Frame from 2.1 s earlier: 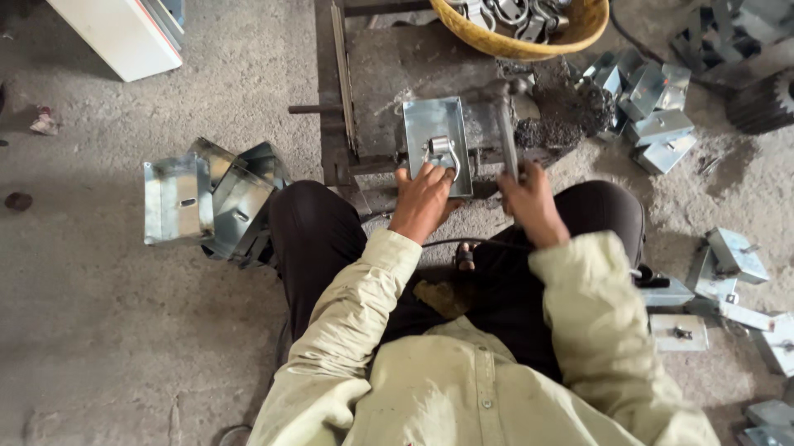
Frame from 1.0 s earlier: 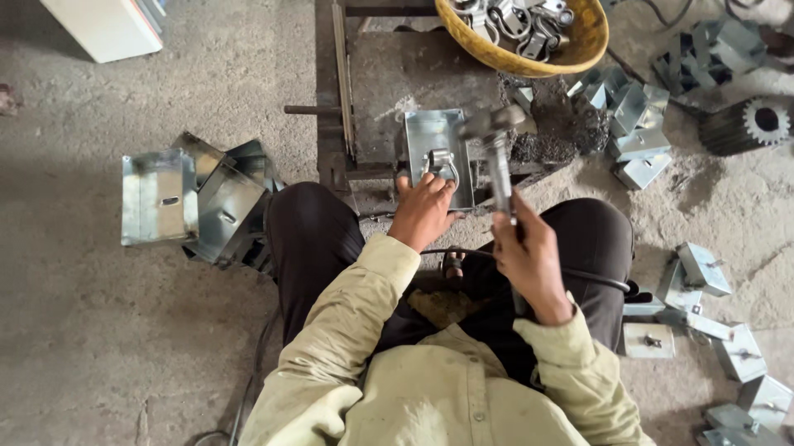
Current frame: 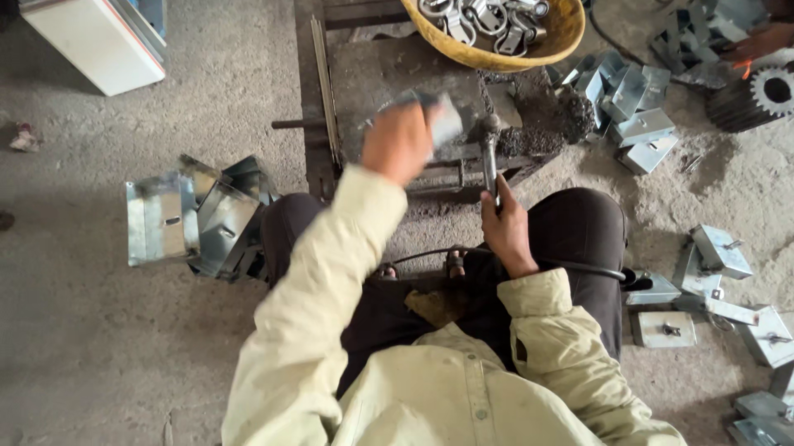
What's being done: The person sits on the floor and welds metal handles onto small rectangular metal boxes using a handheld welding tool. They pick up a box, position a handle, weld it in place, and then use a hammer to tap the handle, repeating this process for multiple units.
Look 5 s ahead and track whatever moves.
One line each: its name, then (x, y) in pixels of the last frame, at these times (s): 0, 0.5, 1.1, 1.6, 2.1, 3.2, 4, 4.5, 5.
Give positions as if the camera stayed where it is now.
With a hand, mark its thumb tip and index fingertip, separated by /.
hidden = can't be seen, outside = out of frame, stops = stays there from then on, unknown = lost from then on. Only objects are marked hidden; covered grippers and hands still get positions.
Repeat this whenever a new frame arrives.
metal box with ring handle: (428, 121) (390, 93) (392, 88) (379, 89) (415, 107) (403, 121) stops
ball-peen hammer: (490, 164) (522, 99) (428, 104) (456, 131) (474, 117) stops
welding electrode holder: (635, 281) (635, 281) (635, 281) (635, 281) (635, 281) (676, 228) (604, 179) (521, 197) (495, 199)
left hand: (431, 110)/(420, 128) (375, 33)/(372, 60) (373, 35)/(368, 57) (355, 42)/(367, 71) (398, 143)/(398, 152) (399, 103)/(399, 100) (396, 104)/(396, 97) stops
right hand: (486, 196)/(498, 174) (504, 203)/(524, 173) (447, 144)/(446, 125) (450, 159)/(461, 144) (642, 193)/(634, 202) (712, 234)/(713, 207) (556, 200)/(629, 175) (487, 215)/(531, 184) (463, 221)/(504, 187)

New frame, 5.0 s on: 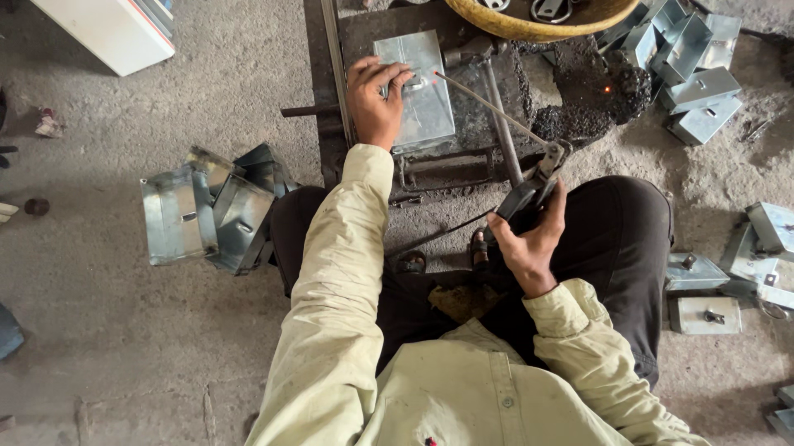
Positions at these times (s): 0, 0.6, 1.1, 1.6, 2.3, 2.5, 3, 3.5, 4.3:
welding electrode holder: (530, 192) (521, 192) (521, 193) (520, 193) (518, 193) (519, 194) (517, 193) (555, 185) (646, 233)
left hand: (408, 74)/(406, 66) (409, 74)/(407, 66) (409, 74)/(408, 66) (405, 72)/(404, 66) (407, 73)/(409, 65) (405, 72)/(405, 68) (403, 70)/(406, 66) (404, 71)/(405, 67) (409, 77)/(381, 50)
right hand: (492, 212)/(540, 170) (484, 214)/(537, 167) (486, 217)/(536, 169) (486, 216)/(533, 168) (483, 212)/(533, 169) (482, 213)/(531, 166) (480, 212)/(531, 167) (514, 199)/(565, 163) (650, 234)/(664, 190)

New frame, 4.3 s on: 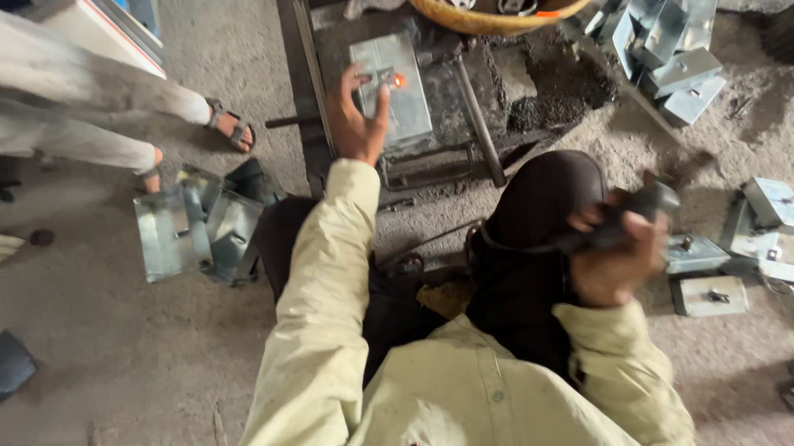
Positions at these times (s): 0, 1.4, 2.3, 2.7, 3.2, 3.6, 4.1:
metal box with ring handle: (391, 92) (468, 153) (460, 153) (461, 153) (441, 158) (431, 164) (425, 159)
ball-peen hammer: (476, 114) (476, 114) (476, 114) (476, 114) (476, 114) (479, 120) (513, 141)
welding electrode holder: (627, 221) (666, 304) stops
left hand: (386, 88)/(358, 65) (398, 192)/(468, 186) (406, 206)/(454, 180) (404, 206)/(447, 202) (402, 206)/(449, 189) (403, 210)/(466, 195) (404, 207)/(466, 194)
right hand: (634, 221)/(647, 175) (509, 239)/(557, 205) (443, 233)/(441, 208) (448, 231)/(442, 204) (445, 219)/(439, 209) (495, 169)/(496, 146) (498, 207)/(506, 172)

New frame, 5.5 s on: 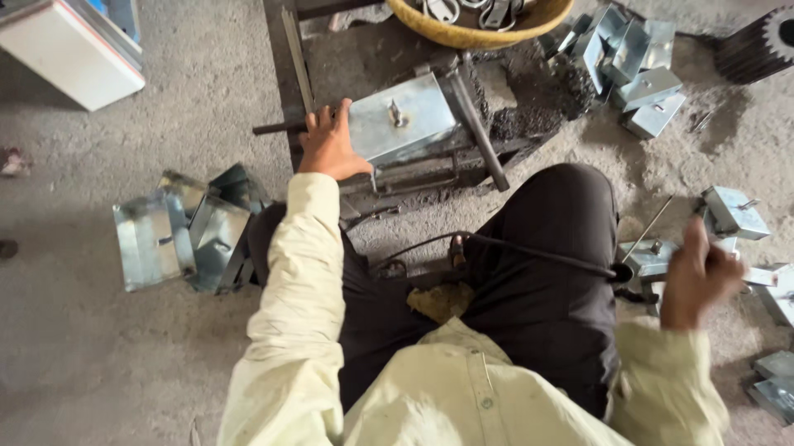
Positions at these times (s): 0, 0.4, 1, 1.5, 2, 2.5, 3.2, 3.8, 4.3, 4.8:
welding electrode holder: (627, 279) (641, 293) (666, 266) (541, 193) (525, 182) (522, 183) (532, 175) (527, 190) (383, 224) (352, 214)
left hand: (370, 170)/(342, 95) (382, 155)/(348, 90) (424, 211)/(420, 190) (431, 236)/(426, 219) (428, 260)/(425, 243) (430, 264)/(426, 247) (431, 265)/(427, 249) (435, 264)/(430, 243) (445, 255)/(443, 244) (449, 257)/(447, 244)
right hand: (694, 224)/(673, 253) (661, 284)/(642, 304) (687, 248)/(670, 242) (502, 203)/(548, 156) (477, 206)/(531, 152) (476, 205)/(524, 155) (486, 200)/(518, 157) (500, 189)/(517, 164) (386, 261)/(395, 217) (376, 251)/(352, 212)

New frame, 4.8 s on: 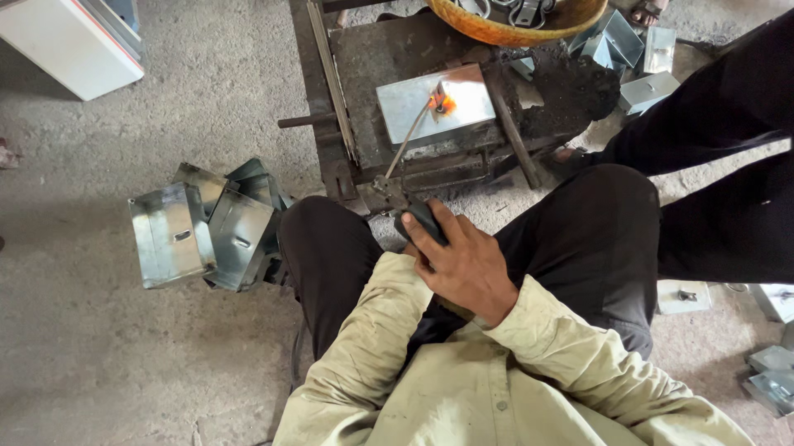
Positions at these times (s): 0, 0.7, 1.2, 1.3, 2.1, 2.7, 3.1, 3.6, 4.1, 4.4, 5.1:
metal box with ring handle: (435, 105) (435, 105) (435, 105) (435, 105) (435, 105) (437, 110) (461, 118) (519, 149) (709, 99) outside outside
welding electrode holder: (417, 217) (421, 208) (424, 206) (424, 206) (459, 222) (610, 270) (575, 266) (564, 261) (546, 275) (553, 287) (550, 294)
left hand: (471, 261)/(470, 247) (465, 263)/(466, 249) (463, 262)/(464, 246) (462, 262)/(464, 246) (459, 249)/(462, 229) (395, 167)/(367, 91) (420, 155)/(381, 105) (431, 160)/(442, 157) (614, 110)/(575, 112) (745, 144)/(670, 123) (766, 174)/(758, 179)
right hand: (417, 253)/(403, 213) (433, 243)/(415, 200) (438, 246)/(420, 195) (438, 246)/(420, 196) (449, 249)/(466, 210) (665, 273)/(645, 267) (654, 270)/(621, 266) (639, 279)/(618, 270) (619, 286)/(601, 278) (625, 299)/(600, 286) (620, 309)/(597, 299)

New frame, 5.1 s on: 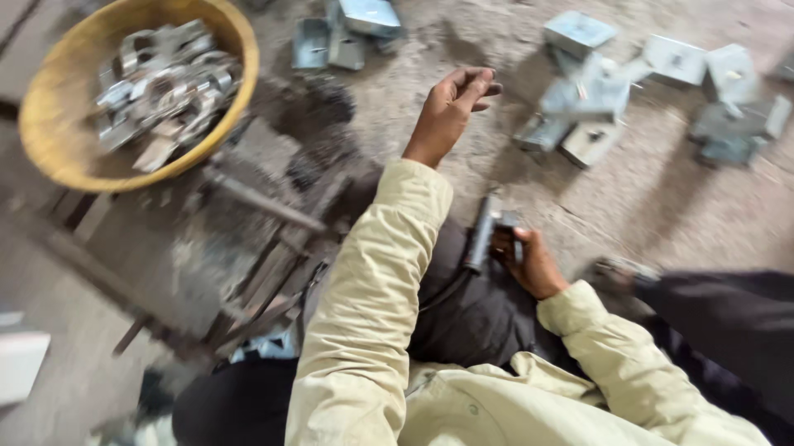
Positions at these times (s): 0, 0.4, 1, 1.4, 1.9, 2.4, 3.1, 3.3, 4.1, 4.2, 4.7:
welding electrode holder: (485, 235) (518, 199) (509, 255) (499, 246) (499, 246) (499, 246) (499, 246) (499, 246) (499, 246) hidden hidden
slotted metal box: (174, 434) (174, 434) outside outside (174, 349) (187, 277) (172, 262) (178, 241) (235, 257) (236, 270) (239, 291)
left hand: (486, 76)/(495, 73) (184, 266)/(185, 257) outside outside (197, 393)/(178, 371) (195, 335)/(164, 327) (252, 292)/(216, 286) (228, 280)/(213, 271) (279, 306)/(263, 301) (279, 318)/(262, 315) (271, 332)/(257, 331)
right hand: (521, 231)/(500, 234) (541, 208)/(520, 217) (426, 306)/(431, 318) (292, 414)/(296, 412) (345, 347)/(346, 329) (347, 350)/(344, 328) (320, 352)/(316, 329) (340, 322)/(348, 303) (328, 332)/(331, 323) (311, 323)/(307, 314) (175, 131)/(179, 94)

